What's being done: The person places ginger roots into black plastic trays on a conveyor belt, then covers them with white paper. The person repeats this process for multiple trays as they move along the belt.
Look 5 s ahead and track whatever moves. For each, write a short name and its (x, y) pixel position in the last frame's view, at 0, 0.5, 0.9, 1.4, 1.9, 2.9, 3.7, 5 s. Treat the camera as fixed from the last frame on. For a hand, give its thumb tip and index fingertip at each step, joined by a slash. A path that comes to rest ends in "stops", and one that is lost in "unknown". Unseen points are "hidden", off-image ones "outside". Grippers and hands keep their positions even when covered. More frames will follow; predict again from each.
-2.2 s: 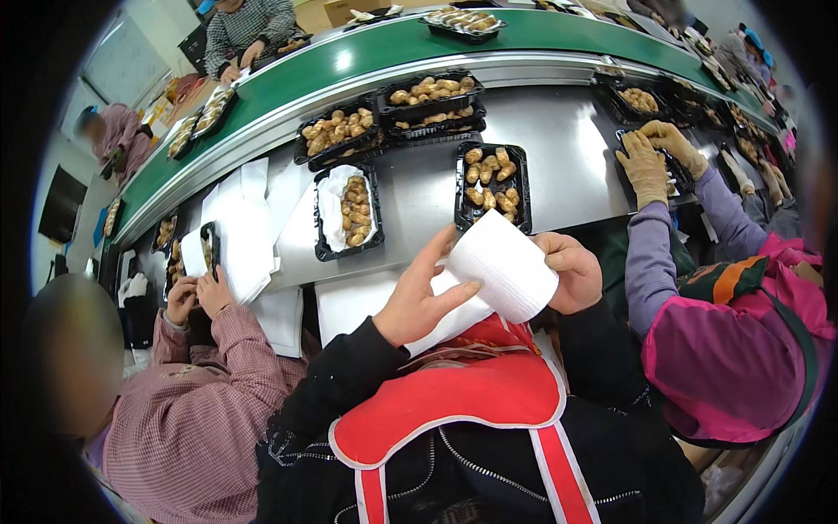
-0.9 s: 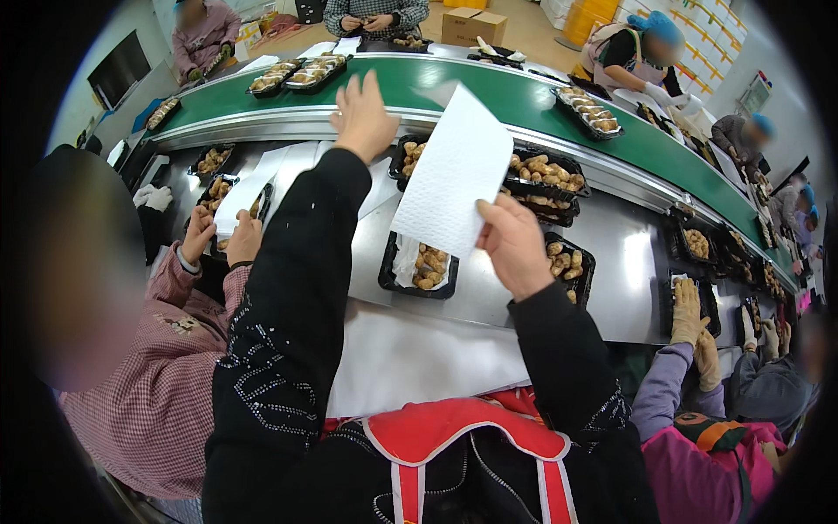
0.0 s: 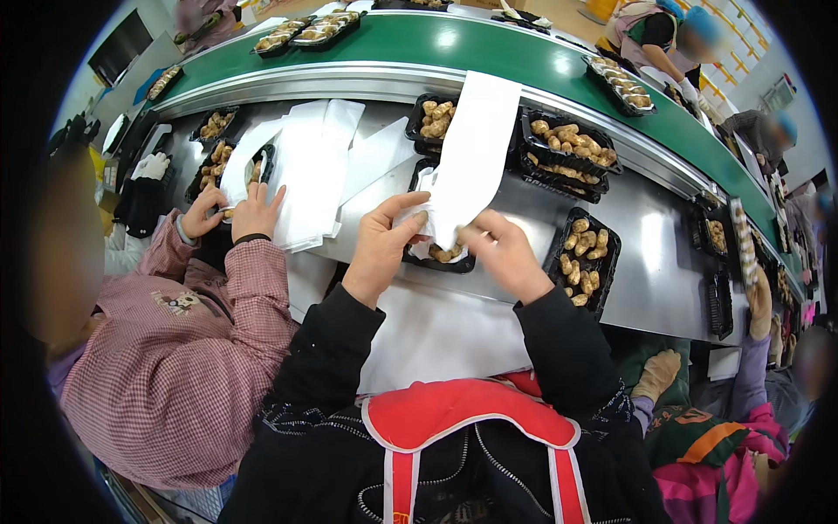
long white paper strip: (471, 155) (474, 160) (473, 161) (472, 160) (471, 158) (469, 150) (407, 172) (455, 129)
left hand: (424, 215)/(426, 193) (420, 223)/(425, 209) (418, 222)/(423, 211) (414, 223)/(421, 212) (420, 217)/(423, 197) (425, 223)/(427, 206) (408, 213)/(414, 205) (413, 202)/(421, 196)
right hand: (463, 235)/(456, 229) (443, 257)/(444, 247) (440, 257)/(438, 245) (449, 253)/(446, 249) (472, 220)/(467, 208) (471, 227)/(465, 211) (468, 211)/(460, 205) (475, 218)/(468, 209)

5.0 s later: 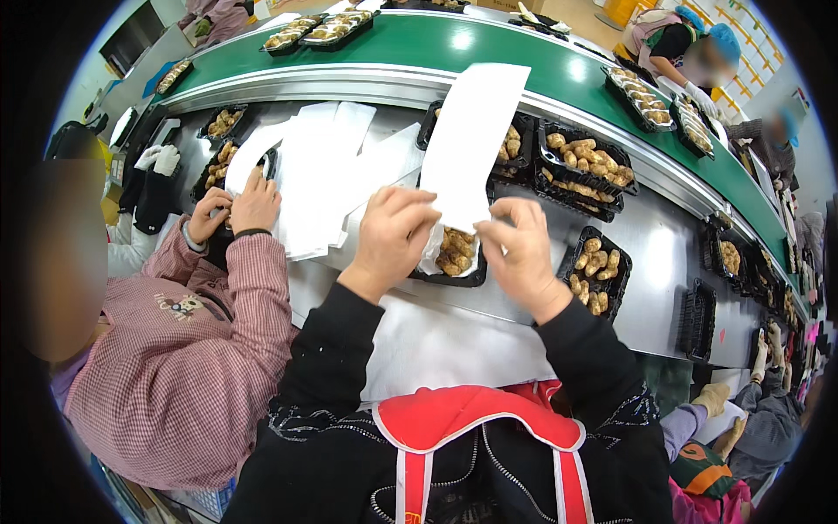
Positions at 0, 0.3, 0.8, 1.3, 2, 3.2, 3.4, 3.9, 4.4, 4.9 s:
long white paper strip: (469, 141) (455, 173) (453, 179) (450, 206) (454, 208) (468, 202) (470, 202) (465, 200) stops
black plastic tray with paper lining: (449, 231) (449, 227) (450, 230) (454, 256) stops
left hand: (423, 217)/(430, 212) (415, 268)/(423, 265) (421, 285)/(430, 272) (433, 314)/(440, 301) (436, 318)/(443, 304) (431, 319)/(439, 301) (431, 320)/(438, 301) (429, 319)/(436, 301) stops
right hand: (486, 236)/(479, 226) (477, 284)/(471, 272) (472, 290)/(466, 273) (481, 318)/(474, 303) (475, 201)/(481, 173) (440, 264)/(434, 247) (441, 262)/(433, 241) (435, 267)/(432, 245) (558, 252)/(558, 237) (599, 269)/(598, 257)

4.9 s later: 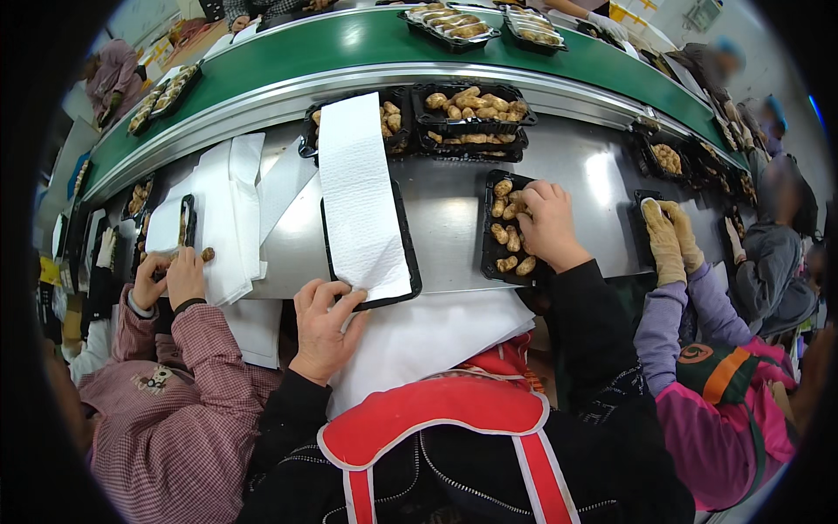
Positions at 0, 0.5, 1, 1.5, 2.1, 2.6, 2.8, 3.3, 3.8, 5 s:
knobby ginger piece: hidden hidden hidden (521, 209) (451, 229) (364, 285) (364, 286) stops
left hand: (361, 316)/(361, 296) (363, 315)/(361, 296) (363, 314)/(362, 295) (361, 313)/(361, 295) (364, 313)/(364, 294) (366, 310)/(361, 297) (364, 310)/(356, 297) (363, 309)/(357, 289) (362, 300)/(358, 288) (359, 296)/(359, 290)
right hand: (526, 211)/(520, 200) (540, 197)/(537, 186) (530, 201)/(524, 192) (522, 219)/(523, 208) (454, 239)/(445, 209) (376, 289)/(371, 278) (378, 291)/(370, 280) (379, 292)/(369, 283) (383, 293)/(374, 284) (538, 194)/(522, 180)

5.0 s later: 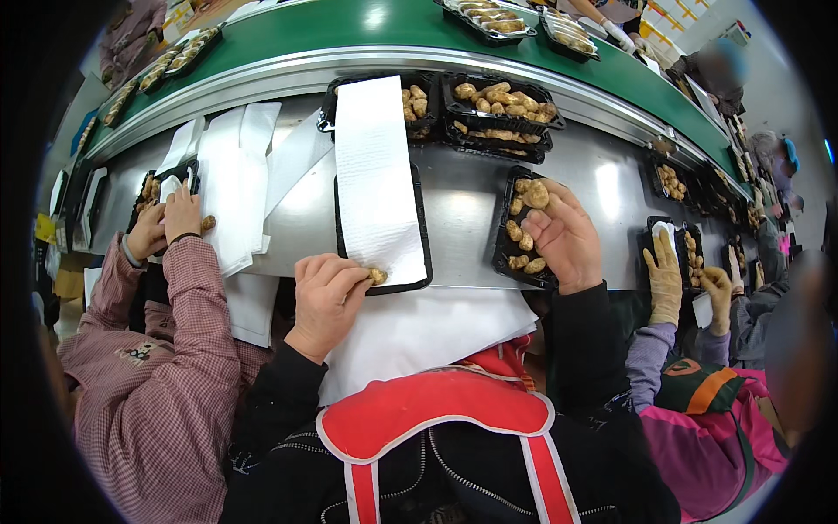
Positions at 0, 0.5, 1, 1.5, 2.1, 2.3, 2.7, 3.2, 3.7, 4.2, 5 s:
plump ginger piece: (534, 195) (430, 251) (402, 268) stops
left hand: (362, 282)/(364, 276) (365, 282)/(364, 276) (369, 281)/(368, 274) (367, 281)/(375, 251) (367, 280)/(379, 250) (367, 277)/(379, 243) (368, 278)/(378, 253) (367, 276)/(377, 245) (368, 278)/(377, 246) (369, 278)/(378, 251) (369, 279)/(387, 258)
right hand: (556, 199)/(541, 183) (434, 257)/(425, 242) (409, 274)/(400, 263) (408, 272)/(401, 260) (411, 270)/(395, 243) (412, 269)/(393, 244) (411, 269)/(406, 251) (411, 235)/(410, 228) (419, 239)/(418, 232) (426, 245)/(423, 239) (413, 272)/(409, 261)

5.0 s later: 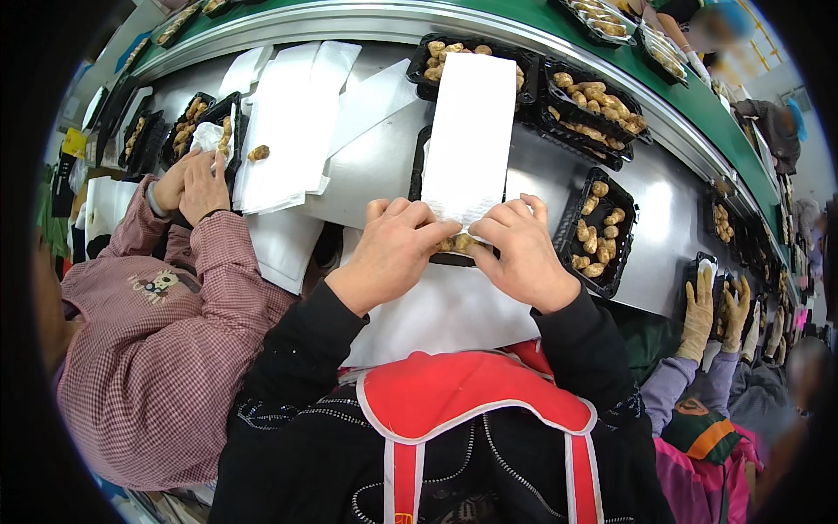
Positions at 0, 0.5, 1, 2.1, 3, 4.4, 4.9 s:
oblong ginger piece: (591, 204) (591, 204) hidden (563, 188) (442, 221) stops
left hand: (430, 245)/(455, 228) (431, 245)/(457, 230) (425, 244)/(450, 232) (426, 246)/(453, 234) (427, 246)/(431, 220) stops
right hand: (478, 248)/(477, 236) (477, 248)/(475, 237) (573, 209)/(574, 203) (576, 201)/(572, 188) (461, 227)/(450, 218) (620, 230)/(621, 223) (589, 250)/(588, 232)

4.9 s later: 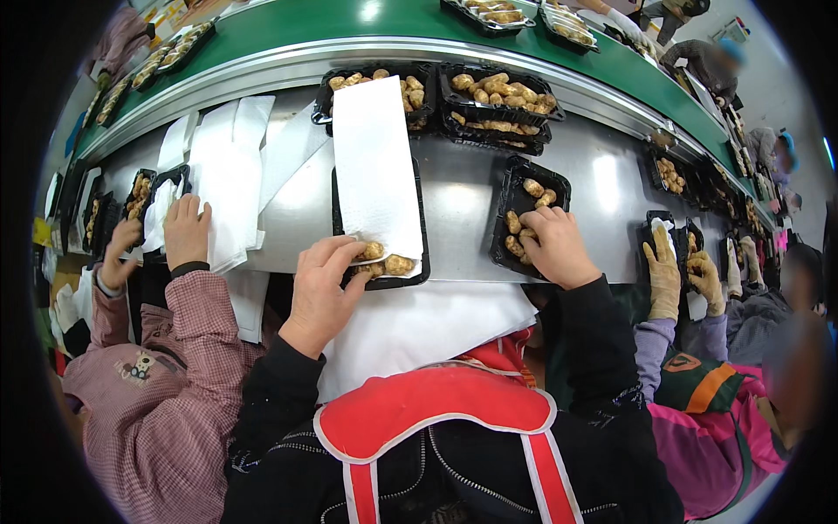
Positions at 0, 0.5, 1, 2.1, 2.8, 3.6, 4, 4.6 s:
small rounded ginger piece: (533, 187) (533, 186) (408, 233) (397, 244) stops
left hand: (361, 274)/(361, 247) (361, 273)/(362, 246) (364, 273)/(364, 246) (359, 252)/(360, 246) (359, 252)/(370, 228) (359, 254)/(370, 238) (358, 253)/(368, 239) (358, 256)/(378, 239)
right hand: (529, 239)/(524, 222) (538, 192)/(539, 183) (427, 240)/(418, 227) (409, 247)/(408, 238) (408, 211)/(412, 207) (424, 217)/(412, 181) (407, 247)/(400, 236) (408, 247)/(398, 236)

